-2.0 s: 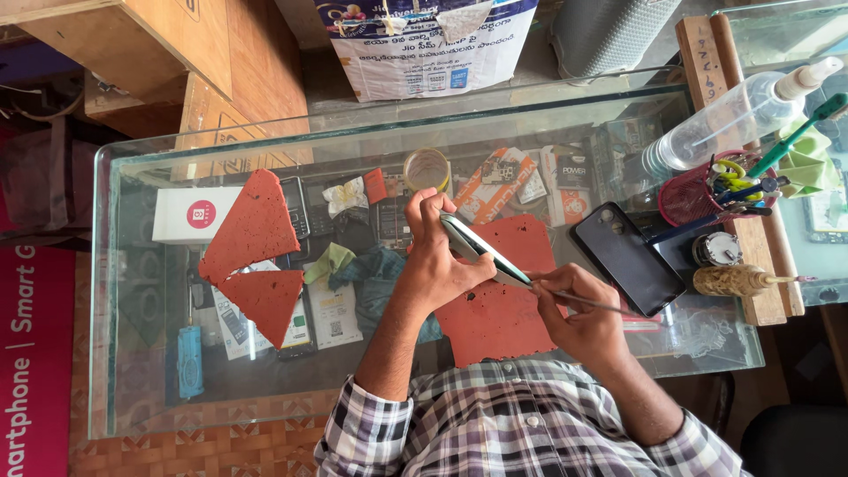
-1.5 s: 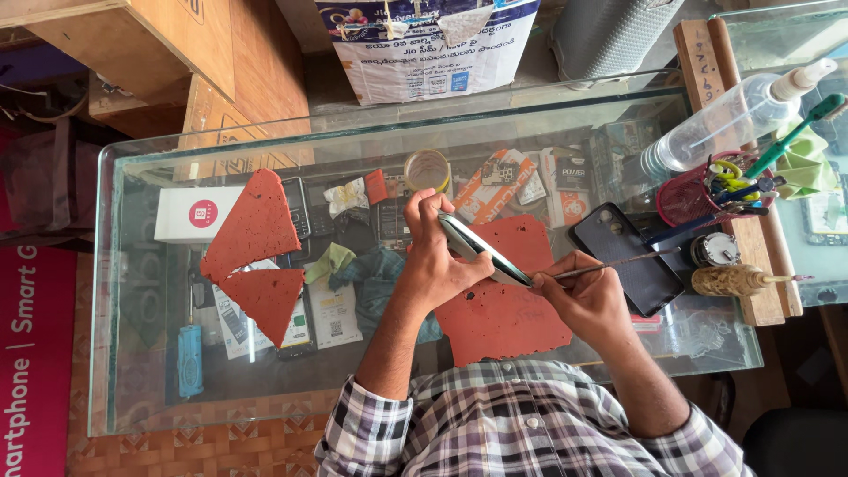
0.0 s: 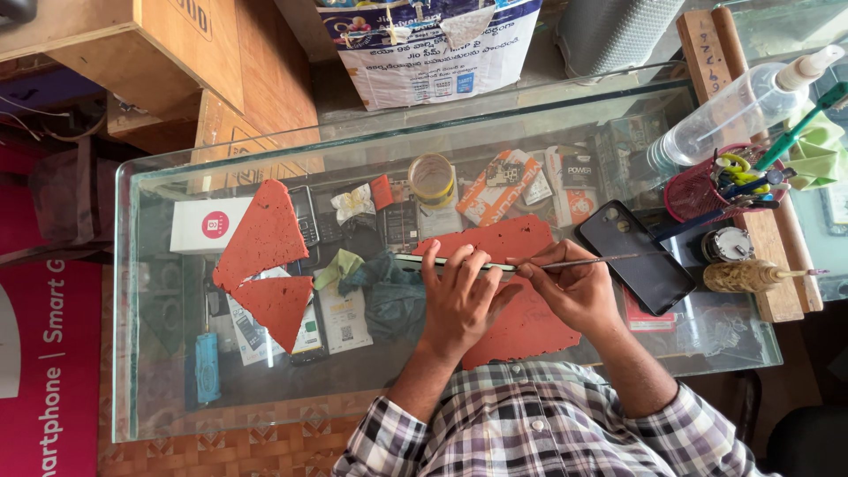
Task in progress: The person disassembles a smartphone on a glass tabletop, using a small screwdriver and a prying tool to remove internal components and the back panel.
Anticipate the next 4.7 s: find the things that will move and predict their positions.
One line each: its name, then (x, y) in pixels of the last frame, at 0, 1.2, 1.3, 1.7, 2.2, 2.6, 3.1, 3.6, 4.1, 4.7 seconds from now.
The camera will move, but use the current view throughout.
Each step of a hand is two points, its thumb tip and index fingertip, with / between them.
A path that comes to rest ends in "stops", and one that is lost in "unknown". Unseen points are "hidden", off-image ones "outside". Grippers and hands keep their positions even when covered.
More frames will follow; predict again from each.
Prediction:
mint green smartphone body: (457, 264) (458, 259) (458, 259) (459, 259) (458, 263) (456, 262) (456, 267) (459, 268) (457, 268) (500, 257)
mint green phone back panel: (457, 268) (457, 263) (457, 263) (458, 263) (458, 267) (456, 266) (456, 271) (459, 272) (457, 272) (496, 270)
thin metal prying tool: (583, 261) (594, 259) (593, 259) (590, 261) (585, 268) (584, 267) (576, 271) (580, 283) (561, 288) (623, 253)
left hand: (520, 286)/(496, 269) (498, 266)/(508, 262) (501, 263)/(506, 261) (505, 270)/(503, 270) (508, 281)/(499, 279) (507, 281)/(499, 278) (507, 288)/(499, 290) (497, 293)/(494, 295) (497, 293)/(490, 295) (517, 264)/(485, 241)
right hand: (526, 270)/(531, 267) (531, 267)/(536, 265) (531, 266)/(535, 264) (533, 269)/(538, 267) (530, 274)/(536, 271) (528, 275)/(533, 272) (522, 276)/(525, 271) (530, 285)/(533, 281) (516, 290)/(523, 286) (549, 254)/(552, 243)

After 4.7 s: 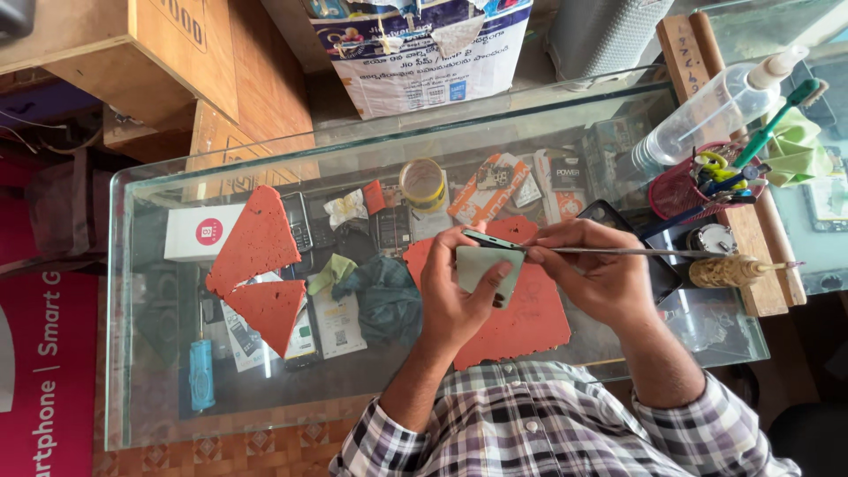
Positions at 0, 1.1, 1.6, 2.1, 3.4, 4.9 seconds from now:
mint green smartphone body: (492, 258) (490, 244) (498, 232) (498, 232) (502, 238) (473, 236)
mint green phone back panel: (488, 272) (490, 254) (498, 243) (498, 243) (499, 249) (472, 251)
thin metal prying tool: (612, 252) (603, 237) (614, 225) (606, 222) (603, 241) (584, 268)
left hand: (508, 265)/(476, 243) (513, 241)/(502, 237) (510, 236)/(505, 227) (509, 230)/(507, 230) (515, 253)/(510, 244) (507, 244)/(474, 246)
right hand: (540, 255)/(543, 243) (545, 243)/(546, 235) (547, 230)/(551, 227) (541, 229)/(546, 229) (535, 253)/(542, 248) (525, 270)/(529, 267)

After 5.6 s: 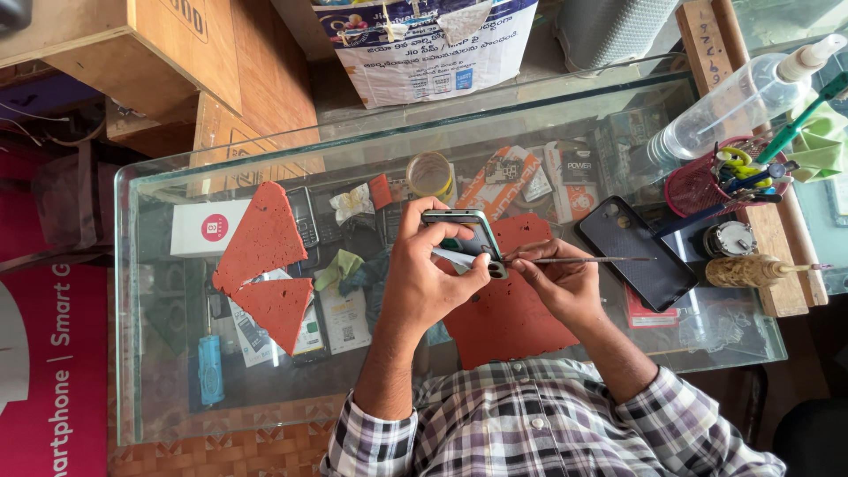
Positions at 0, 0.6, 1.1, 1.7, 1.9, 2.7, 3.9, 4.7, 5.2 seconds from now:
mint green smartphone body: (465, 240) (475, 238) (482, 238) (463, 230) (463, 229) (462, 229) (448, 246) (441, 247) (433, 296)
mint green phone back panel: (465, 261) (473, 260) (482, 263) (460, 254) (459, 253) (454, 257) (437, 264) (430, 264) hidden
thin metal prying tool: (586, 260) (583, 253) (574, 231) (577, 241) (575, 246) (575, 247) (563, 262) (550, 252) (634, 298)
left hand: (485, 259)/(466, 239) (494, 267)/(480, 241) (500, 275)/(490, 239) (466, 265)/(462, 233) (466, 262)/(460, 229) (464, 248)/(395, 213) (479, 265)/(427, 234) (465, 269)/(434, 236) (448, 331)/(415, 247)
right hand: (521, 264)/(525, 259) (520, 265)/(523, 262) (521, 260)/(522, 254) (510, 264)/(514, 259) (510, 263)/(513, 258) (509, 267)/(513, 264) (502, 277)/(506, 272) (501, 281)/(502, 276) (571, 287)/(577, 289)

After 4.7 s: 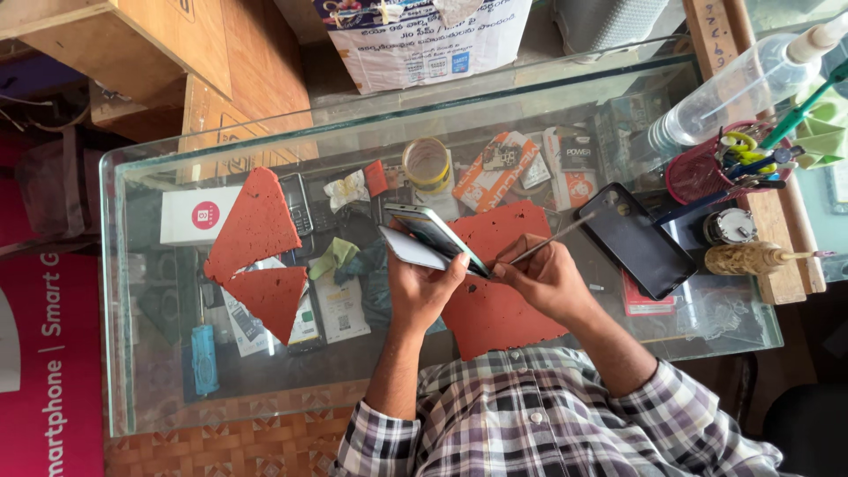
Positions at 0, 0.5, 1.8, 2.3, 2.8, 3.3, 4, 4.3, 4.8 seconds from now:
mint green smartphone body: (437, 236) (430, 286) (488, 315) (487, 309) (475, 291) (476, 278) (457, 250) (450, 237) (453, 226)
mint green phone back panel: (427, 253) hidden hidden hidden hidden hidden (452, 259) (447, 249) (446, 245)
thin metal prying tool: (549, 241) (634, 287) (608, 448) (606, 350) (598, 424) (562, 368) (571, 236) (613, 263) (588, 251)
left hand: (462, 258)/(431, 224) (445, 321)/(411, 235) (477, 353)/(473, 324) (447, 318)/(479, 288) (510, 304)/(490, 265) (502, 288)/(449, 281) (492, 262)/(406, 219) (466, 237)/(374, 217) (466, 231)/(374, 211)
right hand: (498, 270)/(499, 265) (570, 276)/(576, 278) (564, 438)/(569, 410) (563, 304)/(573, 303) (557, 381)/(566, 362) (529, 317)/(551, 321) (566, 244)/(552, 244) (554, 259)/(552, 252) (526, 260)/(528, 252)

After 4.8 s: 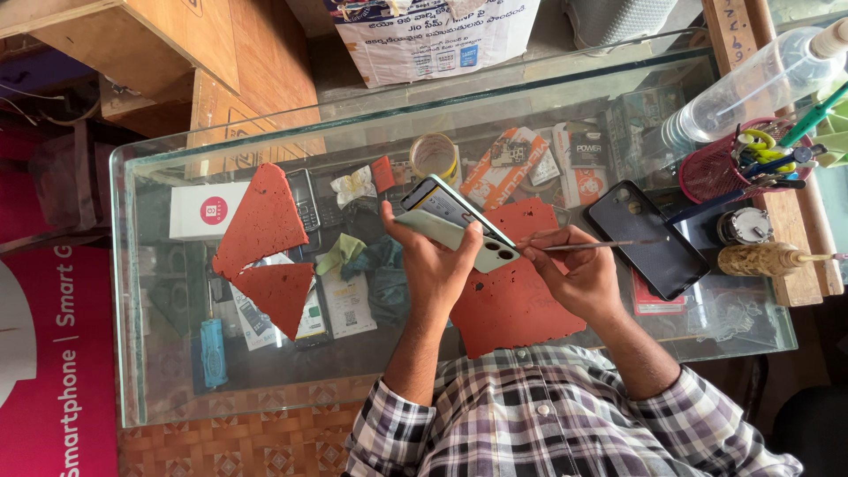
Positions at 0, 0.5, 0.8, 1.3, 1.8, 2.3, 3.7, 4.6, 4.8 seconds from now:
mint green smartphone body: (460, 220) (455, 218) (454, 219) (479, 236) (480, 234) (471, 232) (470, 237) (471, 226) (471, 228)
mint green phone back panel: (453, 238) (450, 238) (449, 239) (468, 249) (478, 242) (471, 239) (470, 244) (471, 237) (471, 237)
thin metal prying tool: (596, 245) (589, 257) (590, 283) (619, 238) (615, 226) (604, 229) (590, 209) (570, 209) (602, 212)
left hand: (473, 225)/(381, 205) (482, 223)/(409, 211) (478, 222)/(409, 211) (481, 247)/(433, 237) (495, 253)/(459, 243) (514, 252)/(497, 245) (509, 268)/(507, 251) (504, 246)/(503, 253) (509, 244)/(512, 247)
right hand: (533, 254)/(536, 246) (528, 261)/(534, 258) (528, 264)/(535, 269) (559, 240)/(566, 237) (555, 235)/(561, 232) (551, 236)/(560, 233) (547, 231)/(555, 223) stops

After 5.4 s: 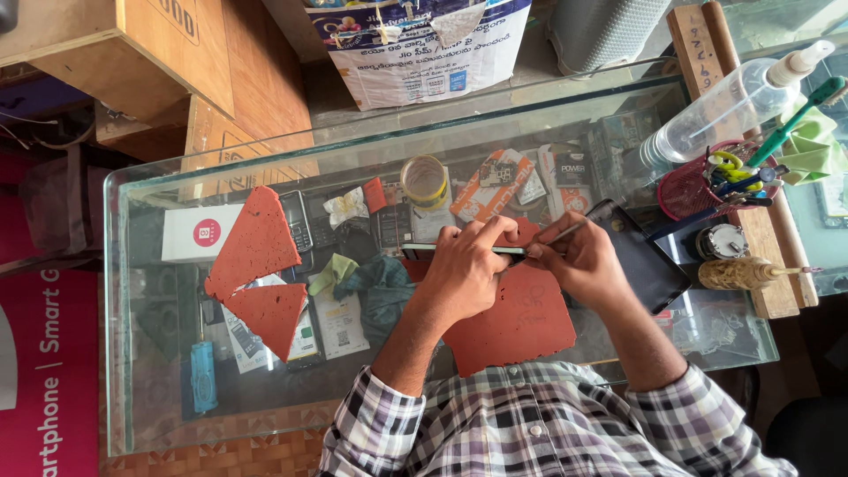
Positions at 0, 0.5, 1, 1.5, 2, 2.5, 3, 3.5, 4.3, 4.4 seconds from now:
mint green smartphone body: (462, 249) (462, 249) (462, 257) (461, 259) (460, 259) (458, 259) (459, 260) (457, 253) (495, 296) (495, 299)
mint green phone back panel: (462, 260) (462, 258) (462, 266) (461, 270) (460, 278) (462, 287) (460, 287) (462, 267) (473, 291) (474, 292)
thin metal prying tool: (559, 236) (593, 237) (589, 258) (577, 258) (578, 245) (581, 243) (581, 245) (595, 235) (567, 247) (567, 247)
left hand: (492, 273)/(504, 276) (503, 273)/(502, 276) (510, 272)/(504, 274) (506, 274)/(502, 278) (494, 278)/(498, 288) (491, 273)/(488, 283) (498, 277)/(487, 291) (489, 261)/(493, 263) (469, 254)/(471, 273) (461, 252)/(473, 265)
right hand: (534, 248)/(544, 238) (538, 251)/(549, 248) (546, 263)/(556, 261) (530, 266)/(538, 263) (526, 260)/(535, 255) (528, 259)/(534, 254) (527, 257)/(535, 256) (567, 255)/(572, 236) (599, 245)/(607, 236) (578, 246)/(593, 233)

